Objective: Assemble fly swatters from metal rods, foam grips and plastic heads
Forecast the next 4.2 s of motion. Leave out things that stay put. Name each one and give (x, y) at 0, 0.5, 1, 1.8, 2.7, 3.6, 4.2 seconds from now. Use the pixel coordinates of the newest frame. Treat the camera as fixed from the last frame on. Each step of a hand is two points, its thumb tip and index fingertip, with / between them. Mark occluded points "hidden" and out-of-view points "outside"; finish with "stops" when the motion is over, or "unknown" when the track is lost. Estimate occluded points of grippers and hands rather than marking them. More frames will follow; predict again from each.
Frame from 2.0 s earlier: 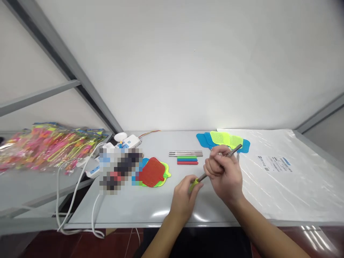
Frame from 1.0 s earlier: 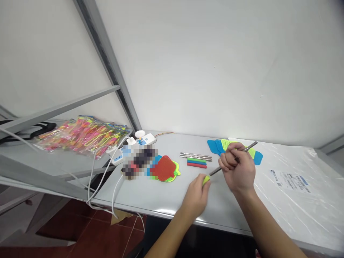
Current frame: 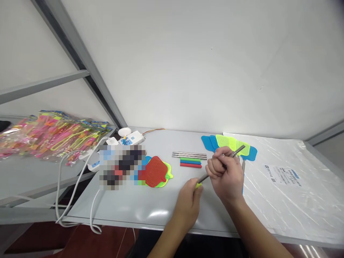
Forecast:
yellow foam grip: (198, 186) (198, 186) (199, 193) (169, 196) (145, 187) hidden hidden
telescopic metal rod: (220, 165) (222, 167) (214, 181) (177, 180) (151, 171) (171, 208) (218, 256)
yellow plastic swatter head: (166, 174) (166, 174) (166, 174) (166, 174) (163, 181) (200, 217) (282, 235)
left hand: (201, 185)/(203, 189) (201, 187)/(204, 189) (201, 194)/(205, 196) (171, 197)/(176, 198) (155, 187)/(149, 174) (192, 244)/(195, 222) outside
right hand: (218, 154)/(219, 157) (221, 157)/(223, 161) (211, 170)/(202, 168) (171, 166)/(165, 172) (173, 183)/(178, 186) outside (289, 254)/(268, 223)

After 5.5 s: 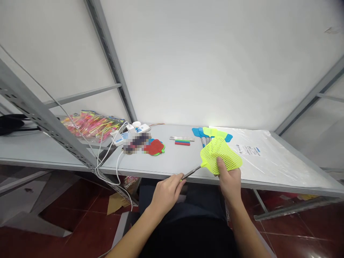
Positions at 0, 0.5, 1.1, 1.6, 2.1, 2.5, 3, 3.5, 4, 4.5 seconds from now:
yellow foam grip: hidden (178, 175) (185, 135) hidden hidden hidden (183, 151) (182, 152) (181, 151) (179, 150)
telescopic metal rod: (191, 173) (190, 167) (194, 129) (197, 130) (197, 134) (198, 137) (200, 136) (203, 135) stops
yellow plastic swatter head: (220, 156) (213, 151) (214, 118) (213, 120) (212, 123) (211, 123) (206, 128) (215, 119) (221, 115) (224, 113)
left hand: (183, 182)/(184, 175) (184, 173)/(184, 178) (188, 133)/(188, 135) (191, 134)/(191, 135) (191, 138)/(191, 139) (194, 140)/(194, 144) (197, 137)/(199, 144) (200, 139)/(197, 145) stops
right hand: (218, 158)/(215, 159) (212, 153)/(210, 153) (214, 119)/(212, 122) (212, 120)/(210, 122) (212, 124)/(210, 126) (211, 124)/(209, 128) (203, 131)/(204, 137) (210, 125)/(214, 131) (207, 128)/(204, 133) (208, 127)/(206, 133)

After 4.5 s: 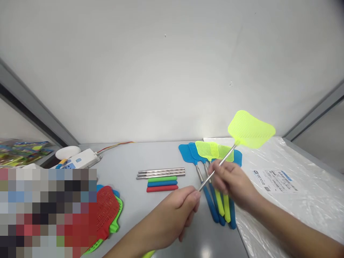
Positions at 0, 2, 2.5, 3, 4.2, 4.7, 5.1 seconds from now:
telescopic metal rod: (210, 178) (229, 164) (278, 196) hidden outside outside outside
yellow plastic swatter head: (250, 130) outside hidden hidden hidden hidden outside
right hand: (216, 160)/(212, 172) (262, 135)/(250, 151) (287, 155)/(267, 172) (267, 235)/outside (282, 199)/(296, 251) (279, 210)/(251, 200) outside/(227, 235)

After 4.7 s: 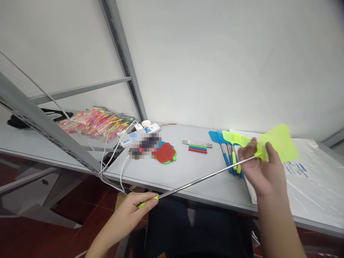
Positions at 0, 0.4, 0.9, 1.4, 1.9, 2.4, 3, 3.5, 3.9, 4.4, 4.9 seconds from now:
yellow foam grip: (147, 203) (165, 194) (187, 184) (208, 175) (234, 167) (234, 167) (231, 165) (228, 163) stops
telescopic metal rod: (208, 177) (203, 177) (197, 184) (217, 155) (231, 148) hidden hidden hidden hidden hidden hidden
yellow plastic swatter head: (277, 145) (256, 150) (228, 156) (227, 134) (229, 133) (220, 133) stops
telescopic metal rod: (197, 141) (197, 141) (197, 141) (197, 141) (197, 141) (197, 141) (197, 141) (195, 142) (196, 133) (207, 140) (195, 150)
left hand: (160, 201)/(166, 201) (172, 195)/(174, 199) (188, 190)/(193, 199) (207, 167)/(210, 172) (202, 155)/(204, 158) (198, 156)/(202, 158) (182, 155)/(185, 155) (166, 160)/(170, 159) (182, 155)/(185, 154) (173, 162)/(175, 159) (172, 163)/(175, 160)
right hand: (260, 144)/(248, 141) (246, 152)/(233, 143) (215, 162)/(201, 154) (213, 160)/(208, 158) (232, 146)/(231, 145) (226, 145)/(225, 144) (217, 148)/(214, 149) (197, 139)/(198, 143) (201, 135)/(201, 136) (209, 143)/(207, 145) (198, 151)/(197, 152)

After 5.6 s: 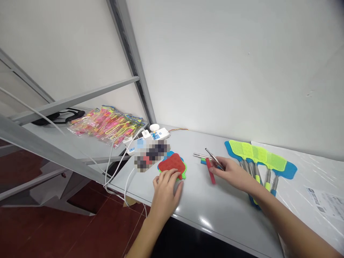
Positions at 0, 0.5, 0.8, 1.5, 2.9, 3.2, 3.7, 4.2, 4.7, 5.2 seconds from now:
telescopic metal rod: (216, 160) (243, 157) (226, 159) (212, 161) (157, 176) (149, 177) (154, 174) (172, 165) (228, 208) (244, 257)
red foam grip: (211, 171) (200, 185) (198, 191) (190, 196) (156, 194) (150, 191) (154, 189) (179, 188) (195, 221) outside
red plastic swatter head: (172, 164) (172, 164) (172, 164) (172, 164) (173, 168) (177, 169) (178, 172) (198, 171) (265, 206) (294, 229)
green plastic swatter head: (184, 174) (184, 174) (184, 174) (184, 174) (184, 174) (167, 167) (167, 168) (175, 171) stops
left hand: (181, 182)/(183, 174) (204, 187)/(208, 190) (203, 191)/(206, 197) (194, 197)/(199, 202) (158, 192)/(165, 197) (151, 187)/(158, 189) (159, 185)/(165, 188) (189, 182)/(190, 181) (227, 232)/(224, 242) outside
right hand: (211, 167)/(215, 172) (230, 150)/(223, 160) (223, 143)/(216, 160) (205, 149)/(200, 164) (169, 172)/(168, 161) (179, 183)/(176, 175) (184, 189)/(177, 182) (205, 204)/(197, 197) (273, 221)/(264, 207) outside/(315, 239)

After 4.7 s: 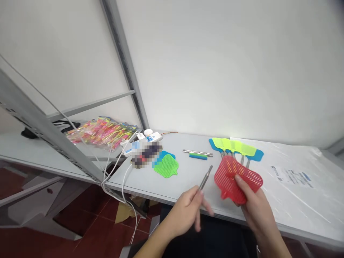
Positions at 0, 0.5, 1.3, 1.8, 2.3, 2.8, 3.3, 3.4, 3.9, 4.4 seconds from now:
telescopic metal rod: (206, 178) (220, 212) (217, 217) (216, 222) (215, 225) (219, 203) (214, 208) (215, 207) (223, 206) (230, 198)
red foam grip: (183, 194) (201, 225) (197, 232) hidden hidden hidden outside outside outside hidden
red plastic swatter head: (238, 179) (261, 192) (258, 196) (255, 197) (250, 198) (255, 185) (230, 184) (232, 185) (254, 170) (284, 152)
left hand: (204, 191)/(204, 202) (212, 223)/(209, 235) (208, 228)/(204, 241) (208, 237)/(205, 254) (210, 237)/outside (212, 215)/(207, 218) (217, 210)/(220, 226) (217, 208)/(220, 224) (217, 219)/(214, 239) (215, 220)/(211, 237)
right hand: (234, 177)/(231, 174) (263, 192)/(259, 184) (257, 197)/(252, 197) (251, 199)/(250, 205) (247, 200)/(246, 205) (249, 188)/(249, 191) (220, 197)/(213, 201) (219, 197)/(212, 201) (231, 188)/(226, 196) (233, 186)/(226, 192)

